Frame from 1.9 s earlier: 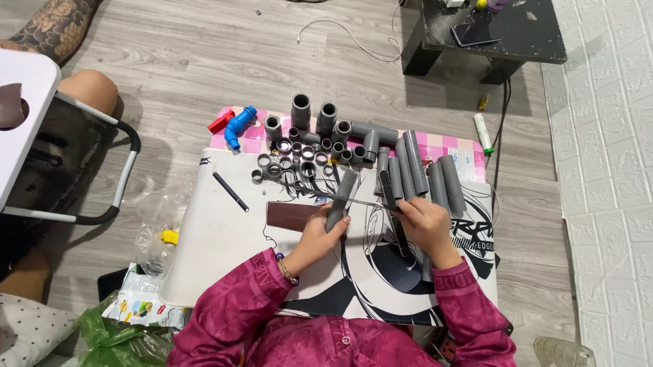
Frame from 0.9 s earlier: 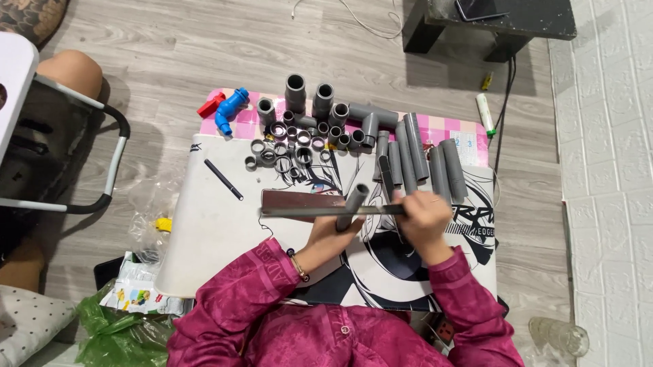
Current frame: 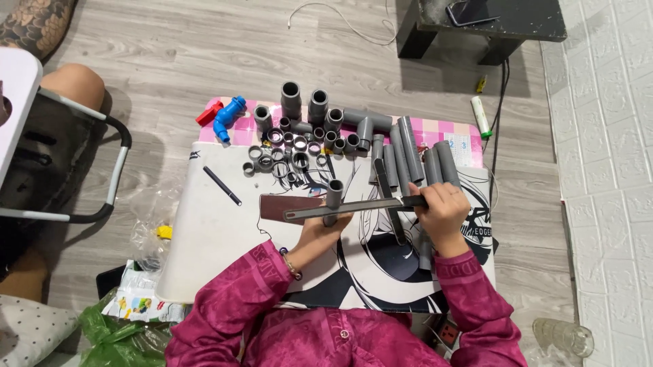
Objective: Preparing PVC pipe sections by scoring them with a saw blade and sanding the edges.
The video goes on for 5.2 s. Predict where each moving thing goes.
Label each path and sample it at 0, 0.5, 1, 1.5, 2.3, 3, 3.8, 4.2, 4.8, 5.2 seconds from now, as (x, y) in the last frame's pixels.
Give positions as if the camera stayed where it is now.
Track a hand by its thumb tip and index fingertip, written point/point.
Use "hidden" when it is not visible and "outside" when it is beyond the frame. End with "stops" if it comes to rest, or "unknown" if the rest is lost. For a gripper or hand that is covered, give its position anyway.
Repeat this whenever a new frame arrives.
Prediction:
short grey PVC pipe: (333, 203) (371, 149) (356, 149) (374, 151) (372, 137) (375, 142) (365, 154) (367, 155) (361, 149) (312, 109)
saw blade with black handle: (362, 207) (394, 159) (399, 156) (417, 158) (400, 146) (386, 146) (374, 157) (367, 160) (363, 156) (341, 154)
left hand: (351, 219)/(342, 223) (382, 176)/(365, 199) (378, 176)/(353, 187) (387, 182)/(361, 191) (376, 168)/(378, 163) (380, 165)/(383, 166) (392, 181)/(371, 192) (388, 196)/(365, 197) (375, 171)/(366, 180) (338, 135)/(328, 136)
right hand: (411, 183)/(423, 196) (463, 119)/(463, 147) (470, 124)/(466, 148) (479, 124)/(478, 146) (461, 127)/(463, 150) (448, 131)/(447, 155) (427, 136)/(430, 159) (419, 138)/(422, 162) (418, 137)/(420, 160) (404, 182)/(399, 166)

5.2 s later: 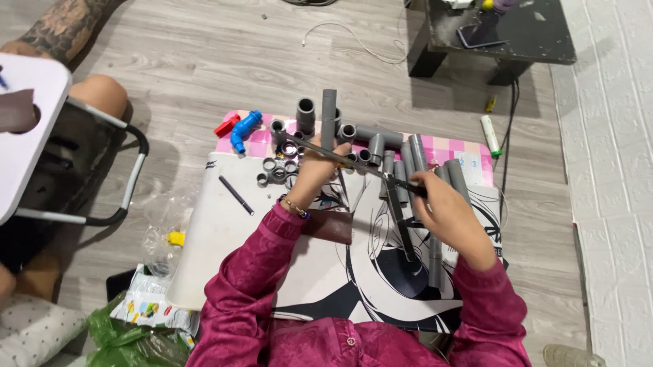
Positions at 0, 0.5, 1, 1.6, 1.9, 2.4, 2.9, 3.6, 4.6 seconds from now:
short grey PVC pipe: (329, 121) (345, 137) (358, 140) (359, 132) (361, 136) (363, 136) (364, 136) (349, 135) (349, 136)
saw blade with black handle: (355, 165) (286, 253) (371, 174) (373, 137) (376, 140) (377, 142) (373, 141) (360, 135) (362, 136)
left hand: (352, 147)/(342, 148) (362, 168)/(357, 162) (363, 160)/(359, 162) (362, 160)/(359, 162) (362, 163)/(358, 168) (364, 161)/(352, 172) (372, 166)/(359, 176) (355, 151)/(338, 160) (359, 161)/(348, 162)
right hand: (417, 195)/(412, 180) (383, 264)/(361, 245) (414, 199)/(404, 184) (438, 179)/(431, 165) (443, 177)/(436, 163) (446, 182)/(436, 166) (439, 175)/(428, 159) (415, 183)/(409, 165) (421, 177)/(414, 163)

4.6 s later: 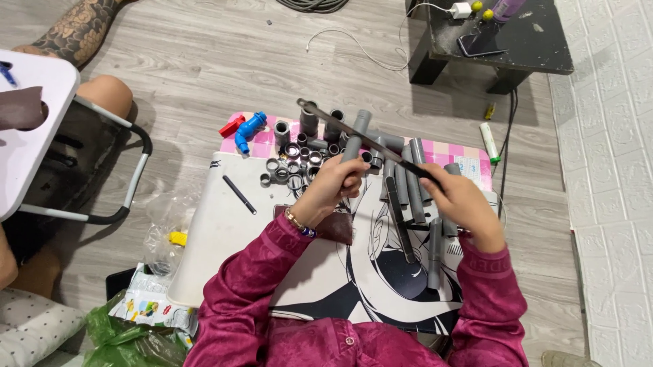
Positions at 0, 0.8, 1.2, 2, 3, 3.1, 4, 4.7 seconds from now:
short grey PVC pipe: (355, 140) (274, 109) (233, 106) (344, 119) (367, 136) (370, 141) (380, 167) (370, 157)
saw blade with black handle: (367, 141) (476, 106) (592, 83) (427, 96) (395, 143) (400, 147) (386, 175) (381, 164)
left hand: (365, 164)/(353, 166) (288, 118)/(284, 123) (245, 112)/(247, 123) (335, 129)/(352, 126) (367, 160)/(369, 155) (372, 166)/(375, 166) (395, 193)/(377, 205) (385, 181)/(372, 193)
right hand: (424, 181)/(418, 168) (501, 164)/(507, 165) (539, 148)/(532, 153) (474, 174)/(468, 160) (457, 164)/(453, 155) (459, 162)/(455, 155) (442, 154)/(448, 167) (435, 155)/(442, 172)

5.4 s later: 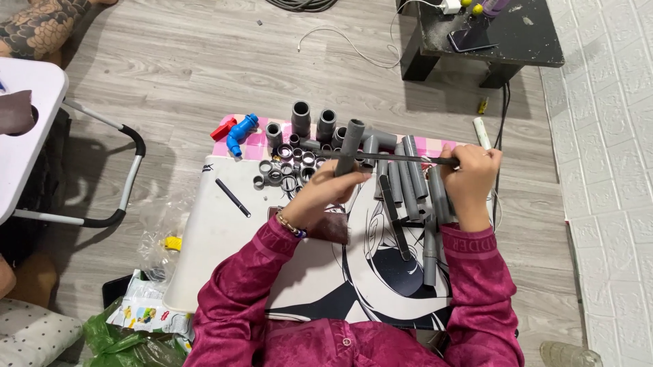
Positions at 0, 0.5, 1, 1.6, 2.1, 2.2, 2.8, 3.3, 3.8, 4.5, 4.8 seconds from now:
short grey PVC pipe: (349, 149) (355, 150) (351, 145) (319, 129) (350, 139) (355, 139) (354, 144) (357, 146) (357, 152) (340, 136) (360, 136)
saw blade with black handle: (390, 157) (390, 158) (403, 156) (418, 147) (400, 147) (399, 148) (391, 152) (388, 155) (386, 159) (395, 113) (395, 148)
left hand: (366, 176)/(352, 189) (370, 176)/(355, 188) (367, 167)/(349, 184) (337, 141)/(324, 157) (355, 168)/(357, 158) (359, 166)/(363, 156) (364, 168)/(364, 168) (371, 165)/(360, 176) (376, 178)/(357, 186) (350, 158)/(358, 151) (364, 170)/(368, 160)
right hand: (446, 146)/(449, 163) (448, 144)/(455, 164) (460, 145)/(467, 166) (472, 144)/(476, 162) (456, 148)/(462, 166) (457, 148)/(462, 166) (451, 147)/(452, 169) (446, 149)/(450, 170) (434, 151)/(444, 174) (414, 161)/(428, 172) (454, 147)/(455, 162)

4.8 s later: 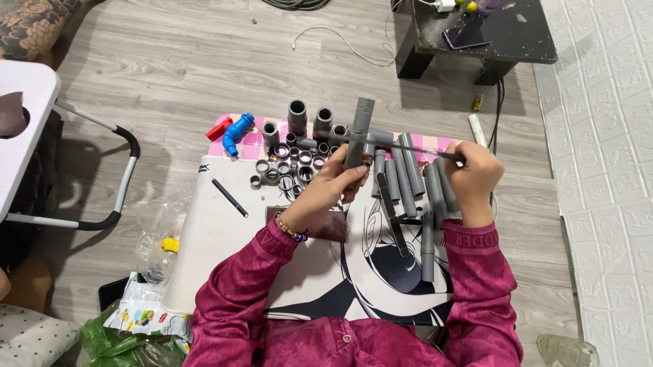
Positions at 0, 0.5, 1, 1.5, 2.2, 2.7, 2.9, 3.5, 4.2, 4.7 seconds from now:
short grey PVC pipe: (358, 135) (352, 142) (338, 131) (346, 140) (362, 153) (350, 142) (357, 143) (356, 154) (346, 145) (353, 151)
saw blade with black handle: (393, 146) (387, 151) (370, 147) (377, 153) (379, 160) (373, 149) (388, 151) (380, 160) (411, 154) (414, 161)
left hand: (363, 168)/(367, 158) (366, 171)/(364, 169) (346, 154)/(330, 150) (357, 160)/(340, 164) (377, 180)/(367, 191) (357, 166)/(344, 164) (362, 166)/(351, 161) (374, 183)/(362, 186) (365, 174)/(353, 178) (373, 186)/(352, 190)
right hand: (452, 144)/(453, 159) (446, 146)/(452, 167) (424, 156)/(436, 171) (436, 151)/(446, 170) (441, 152)/(446, 177) (440, 149)/(441, 171) (445, 148)/(444, 172) (436, 151)/(438, 173) (479, 139)/(478, 161) (472, 143)/(473, 164)

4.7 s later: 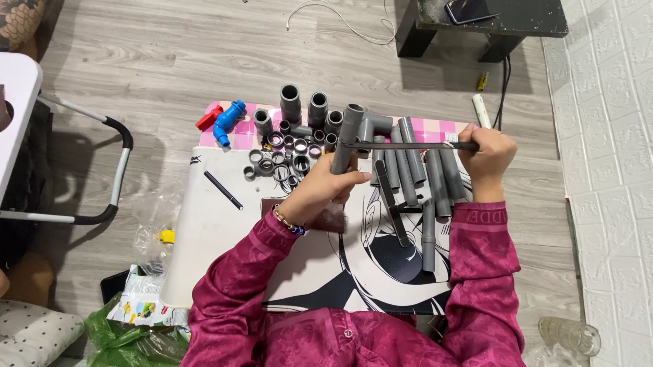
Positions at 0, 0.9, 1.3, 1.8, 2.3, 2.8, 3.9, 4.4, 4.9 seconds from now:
short grey PVC pipe: (346, 139) (280, 105) (334, 201) (326, 206) (327, 207) (330, 203) (336, 201) stops
saw blade with black handle: (412, 146) (450, 128) (441, 111) (387, 212) (354, 231) (353, 230) (358, 233) (367, 228) (356, 221)
left hand: (368, 175)/(346, 179) (330, 137)/(316, 146) (329, 208)/(321, 204) (325, 214)/(321, 200) (324, 213)/(322, 205) (325, 212)/(323, 206) (330, 206)/(328, 199) stops
right hand: (474, 125)/(474, 147) (496, 126)/(497, 142) (462, 191)/(459, 189) (412, 279)/(414, 253) (391, 288)/(384, 262) (389, 288)/(382, 261) (392, 289)/(384, 265) (410, 291)/(402, 264) (392, 279)/(384, 252)

